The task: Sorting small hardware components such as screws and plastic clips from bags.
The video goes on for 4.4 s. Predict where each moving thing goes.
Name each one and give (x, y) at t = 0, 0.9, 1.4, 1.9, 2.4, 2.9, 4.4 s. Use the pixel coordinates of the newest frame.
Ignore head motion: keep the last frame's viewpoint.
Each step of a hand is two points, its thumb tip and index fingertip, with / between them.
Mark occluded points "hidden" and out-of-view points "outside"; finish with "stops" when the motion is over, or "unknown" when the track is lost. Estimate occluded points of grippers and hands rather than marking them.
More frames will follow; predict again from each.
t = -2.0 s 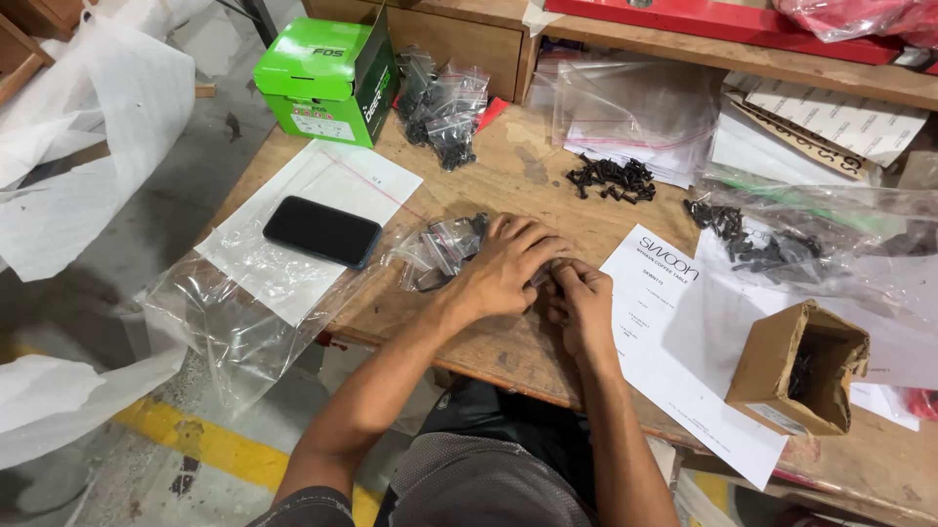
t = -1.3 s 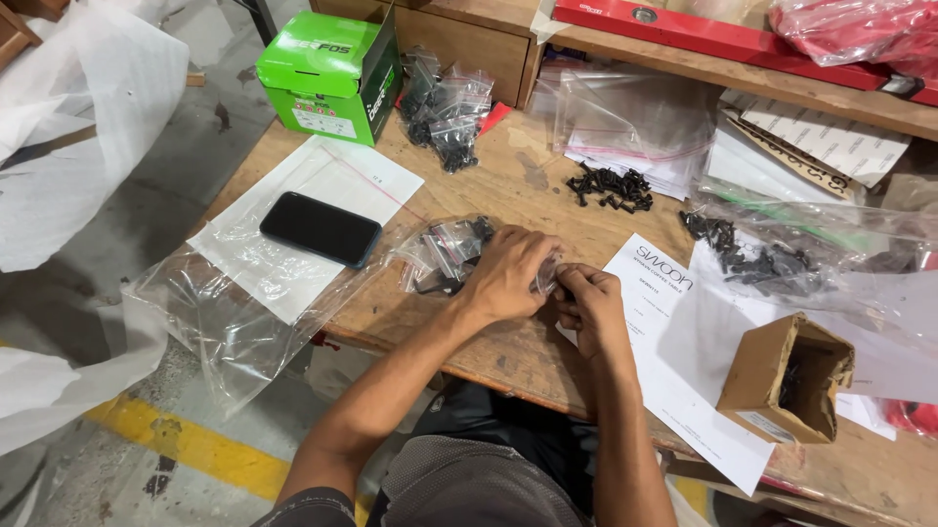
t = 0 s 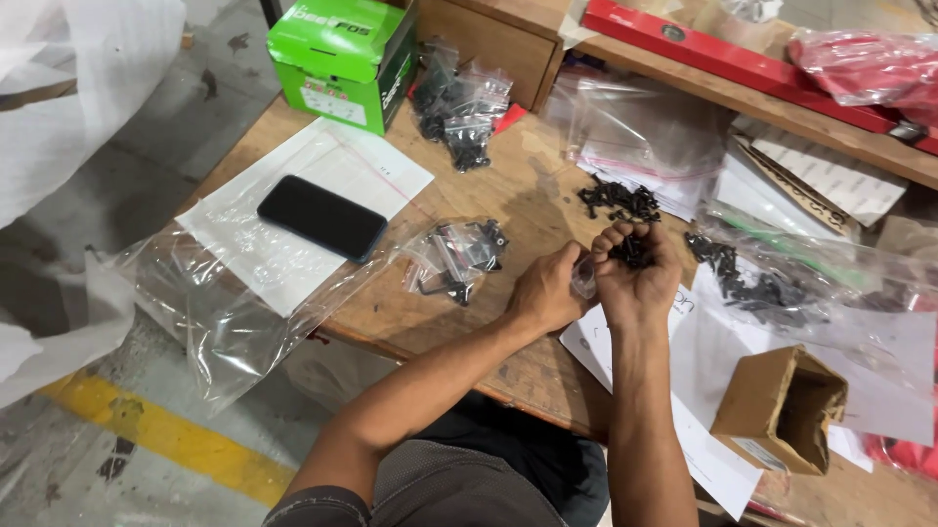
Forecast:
handful of black screws: (632, 252) (619, 250) (607, 251) (597, 256) hidden hidden hidden
left hand: (590, 296)/(579, 267) (585, 290)/(580, 261) (584, 285)/(579, 254) (590, 288)/(580, 248) (597, 296)/(583, 223) (608, 287)/(589, 245) (620, 280)/(597, 254)
right hand: (658, 224)/(642, 233) (650, 221)/(634, 240) (641, 222)/(611, 221) (637, 231)/(623, 210) (589, 258)/(590, 248) (593, 249)/(593, 242) (889, 375)/(880, 368)

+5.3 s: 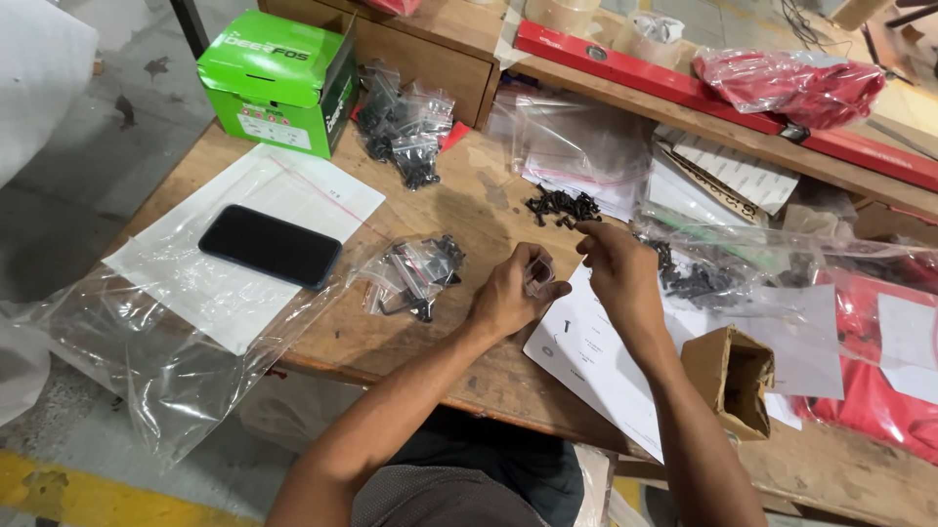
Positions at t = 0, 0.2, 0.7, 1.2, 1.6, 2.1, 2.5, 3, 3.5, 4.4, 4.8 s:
small clear zip bag for screws: (538, 275) (538, 271) (517, 283) (532, 265) (533, 263) (538, 266) (541, 267) stops
left hand: (571, 293)/(543, 264) (563, 285)/(545, 258) (526, 272)/(520, 213) (533, 259)/(530, 246) (535, 255)/(524, 235) (541, 256)/(525, 240) (539, 256)/(522, 228) (535, 253)/(518, 242) (542, 261)/(528, 234) (536, 256)/(514, 236) (535, 254)/(515, 239)
right hand: (588, 243)/(579, 224) (570, 264)/(561, 243) (542, 268)/(535, 261) (556, 263)/(552, 255) (556, 261)/(553, 253) (557, 262)/(554, 254) (561, 258)/(559, 254) (559, 263)/(557, 256) (557, 263)/(555, 258) stops

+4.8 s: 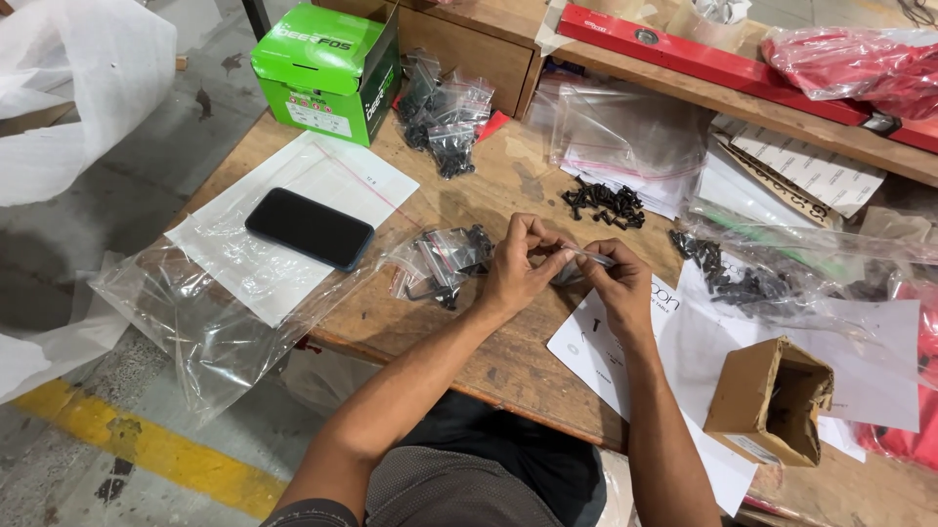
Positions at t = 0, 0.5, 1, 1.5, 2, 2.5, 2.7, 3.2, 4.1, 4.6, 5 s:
small clear zip bag for screws: (576, 266) (579, 267) (578, 268) (575, 263) (574, 264) (574, 261) (572, 263) (562, 263) (587, 264) (595, 254) (594, 250)
left hand: (566, 249)/(547, 233) (571, 253)/(546, 240) (574, 252)/(549, 229) (573, 250)/(552, 222) (570, 254)/(551, 238) (567, 251)/(552, 229) (570, 254)/(554, 232) (572, 259)/(555, 230) (570, 248)/(580, 251) (586, 292)/(584, 262) (584, 283)/(582, 254)
right hand: (584, 258)/(583, 254) (584, 261)/(582, 256) (584, 261)/(584, 257) (590, 258)/(589, 260) (582, 261)/(582, 257) (593, 258)/(591, 260) (591, 260)/(587, 256) (586, 265)/(583, 260) (622, 251)/(622, 247) (635, 248)/(636, 241) (623, 249)/(615, 249)

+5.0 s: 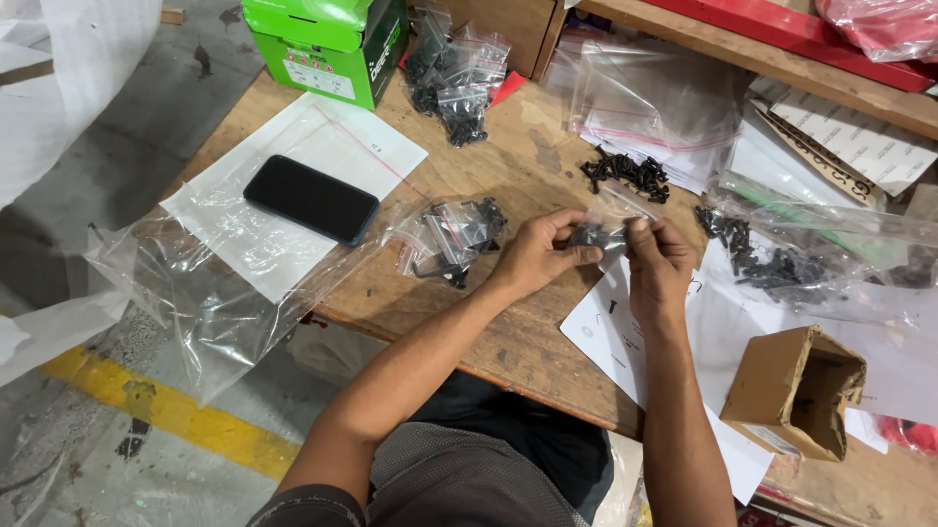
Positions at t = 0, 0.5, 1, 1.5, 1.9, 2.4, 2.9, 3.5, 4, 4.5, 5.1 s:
small clear zip bag for screws: (610, 222) (596, 240) (611, 230) (589, 225) (579, 229) (581, 226) (586, 227) (566, 220) (491, 208) (498, 207) (527, 191)
left hand: (596, 258)/(596, 226) (594, 260)/(589, 241) (563, 303)/(567, 289) (572, 321)/(577, 307) (574, 324)/(579, 314) (574, 321)/(577, 311) (573, 318)/(575, 311) (570, 318)/(572, 305) (565, 321)/(563, 303) (564, 325)/(563, 312) (569, 323)/(569, 313)
right hand: (641, 223)/(632, 223) (612, 241)/(606, 239) (645, 219)/(634, 225) (619, 223)/(602, 221) (610, 224)/(594, 223) (614, 224)/(596, 222) (622, 204)/(603, 209) (578, 214)/(572, 209) (507, 206)/(503, 227) (516, 194)/(500, 186) (560, 178)/(539, 178)

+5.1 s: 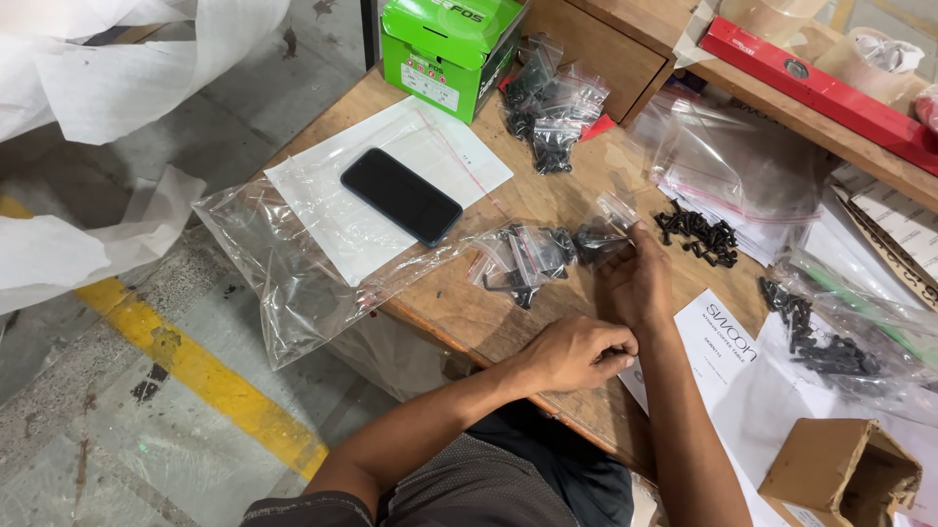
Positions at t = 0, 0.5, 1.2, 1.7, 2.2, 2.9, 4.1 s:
small clear zip bag for screws: (604, 231) (562, 249) (569, 228) stops
stack of empty clear zip bags: hidden hidden hidden (661, 95) (690, 135) (688, 180) (671, 127)
right hand: (641, 225)/(618, 221) (590, 245)/(571, 228) (721, 228)/(715, 215) (637, 131)/(642, 127) (741, 86)/(738, 87) (747, 174)/(743, 169) (776, 153)/(774, 149)

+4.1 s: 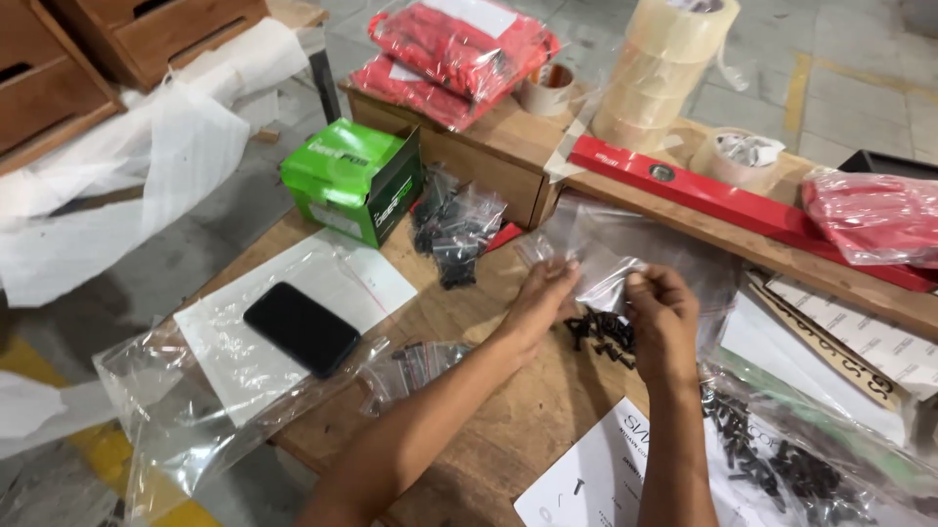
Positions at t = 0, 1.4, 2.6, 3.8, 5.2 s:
stack of empty clear zip bags: (545, 252) (526, 255) stops
single empty clear zip bag: (608, 281) (525, 301) hidden hidden (551, 308)
left hand: (573, 264)/(556, 259) (529, 307)/(506, 298) unknown
right hand: (635, 277)/(634, 273) (533, 329)/(532, 307) unknown

